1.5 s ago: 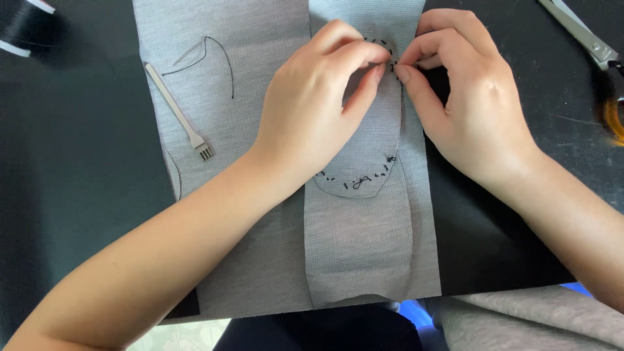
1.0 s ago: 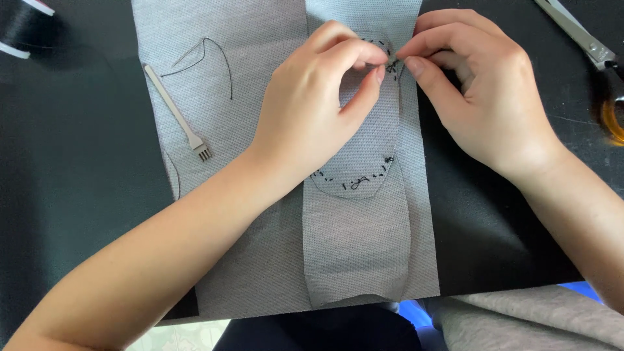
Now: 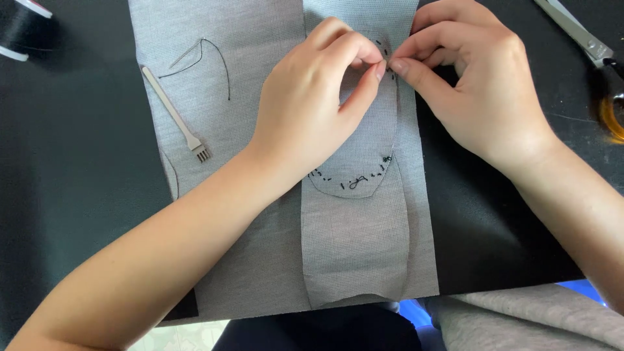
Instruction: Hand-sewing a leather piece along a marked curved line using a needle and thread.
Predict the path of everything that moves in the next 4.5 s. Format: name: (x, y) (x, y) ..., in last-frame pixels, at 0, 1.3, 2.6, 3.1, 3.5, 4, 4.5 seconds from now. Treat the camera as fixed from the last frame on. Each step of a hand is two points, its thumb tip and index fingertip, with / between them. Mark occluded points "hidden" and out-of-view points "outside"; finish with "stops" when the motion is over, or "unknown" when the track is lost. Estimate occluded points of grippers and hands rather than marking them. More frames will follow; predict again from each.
left hand: (376, 66)/(373, 74) (380, 59)/(368, 74) (374, 53)/(355, 77) (376, 56)/(354, 83) (373, 57)/(356, 79) (375, 83)/(374, 64) (376, 65)/(366, 75)
right hand: (396, 62)/(397, 57) (401, 51)/(408, 59) (399, 54)/(411, 59) (402, 56)/(413, 65) (402, 57)/(413, 60) (408, 71)/(411, 44) (400, 59)/(404, 57)

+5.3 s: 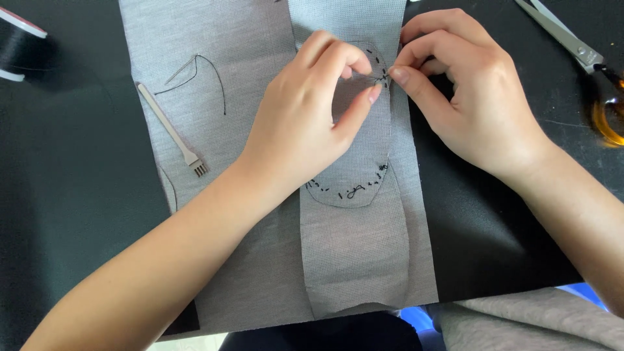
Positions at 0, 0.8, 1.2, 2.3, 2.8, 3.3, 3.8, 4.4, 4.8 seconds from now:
left hand: (374, 87)/(363, 78) (364, 77)/(363, 86) (363, 77)/(361, 85) (370, 75)/(367, 82) (368, 77)/(365, 85) (372, 82)/(379, 85) (374, 91)/(377, 80) (375, 84)/(373, 75) (377, 74)/(369, 64)
right hand: (398, 69)/(402, 70) (403, 66)/(405, 67) (392, 84)/(394, 61) (394, 72)/(394, 71) (396, 77)/(398, 77) stops

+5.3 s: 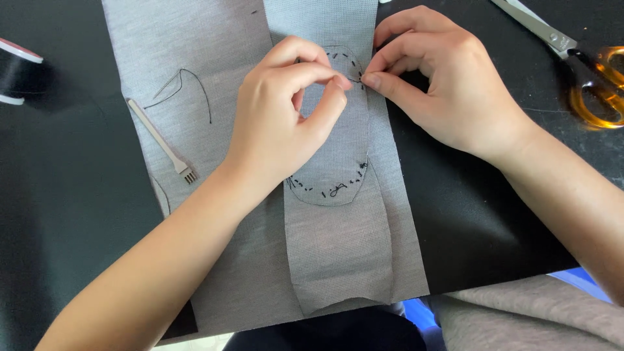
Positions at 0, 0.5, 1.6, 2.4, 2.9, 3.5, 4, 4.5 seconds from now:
left hand: (344, 81)/(348, 93) (345, 80)/(357, 81) (350, 83)/(356, 78) (349, 79)/(353, 74) (348, 78)/(353, 77) (355, 84)/(354, 80) stops
right hand: (369, 78)/(371, 79) (368, 77)/(371, 76) (372, 71)/(374, 71) (371, 71)/(377, 69) (372, 71)/(376, 69) (366, 71)/(371, 71) (366, 70)/(368, 70) (370, 61)/(369, 59)

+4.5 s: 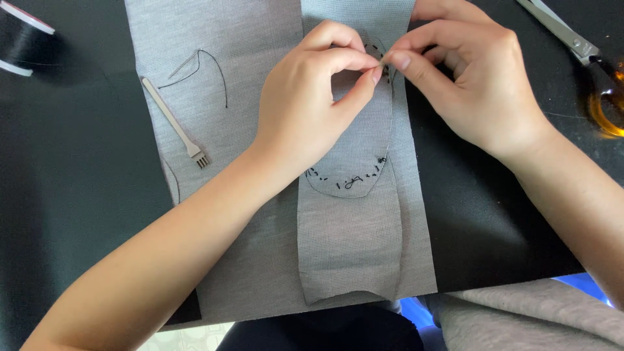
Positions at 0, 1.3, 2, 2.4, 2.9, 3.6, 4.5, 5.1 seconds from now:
right hand: (395, 55)/(394, 53) (399, 64)/(395, 61) (396, 68)/(391, 65) (394, 68)/(391, 65) (394, 67)/(390, 66) (391, 70)/(392, 65) (392, 71)/(390, 65) (397, 69)/(393, 64)

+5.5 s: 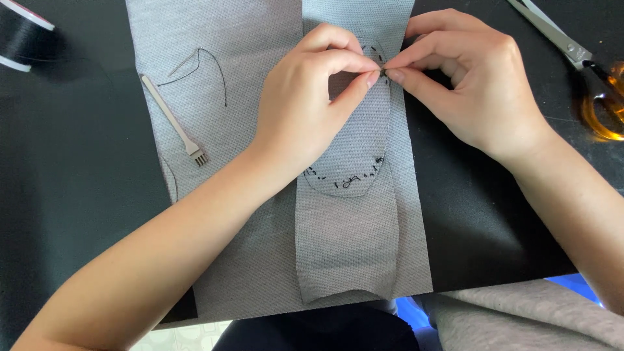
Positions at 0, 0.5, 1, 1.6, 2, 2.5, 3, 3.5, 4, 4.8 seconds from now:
right hand: (392, 72)/(389, 66) (392, 73)/(389, 63) (388, 68)/(391, 54) stops

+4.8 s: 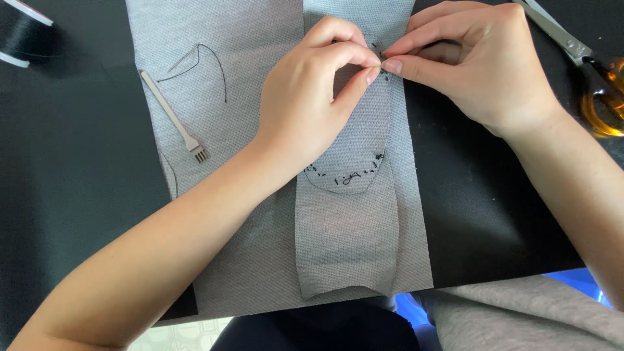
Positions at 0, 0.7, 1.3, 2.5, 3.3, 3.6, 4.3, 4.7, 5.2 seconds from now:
gray fabric strip with stitched oval: (349, 147) (349, 147) (349, 147) (370, 147) (364, 150) stops
left hand: (376, 66)/(376, 69) (375, 65)/(377, 70) (374, 67)/(380, 70) (396, 117)/(391, 79) (367, 72)/(372, 62) (371, 76)/(371, 52) (373, 72)/(367, 72) stops
right hand: (386, 67)/(389, 50) (387, 70)/(389, 51) (392, 68)/(395, 64) (395, 62)/(398, 61) (405, 55)/(396, 55) (405, 64)/(394, 52) (400, 68)/(388, 54) (388, 76)/(386, 64) (398, 64)/(401, 59)

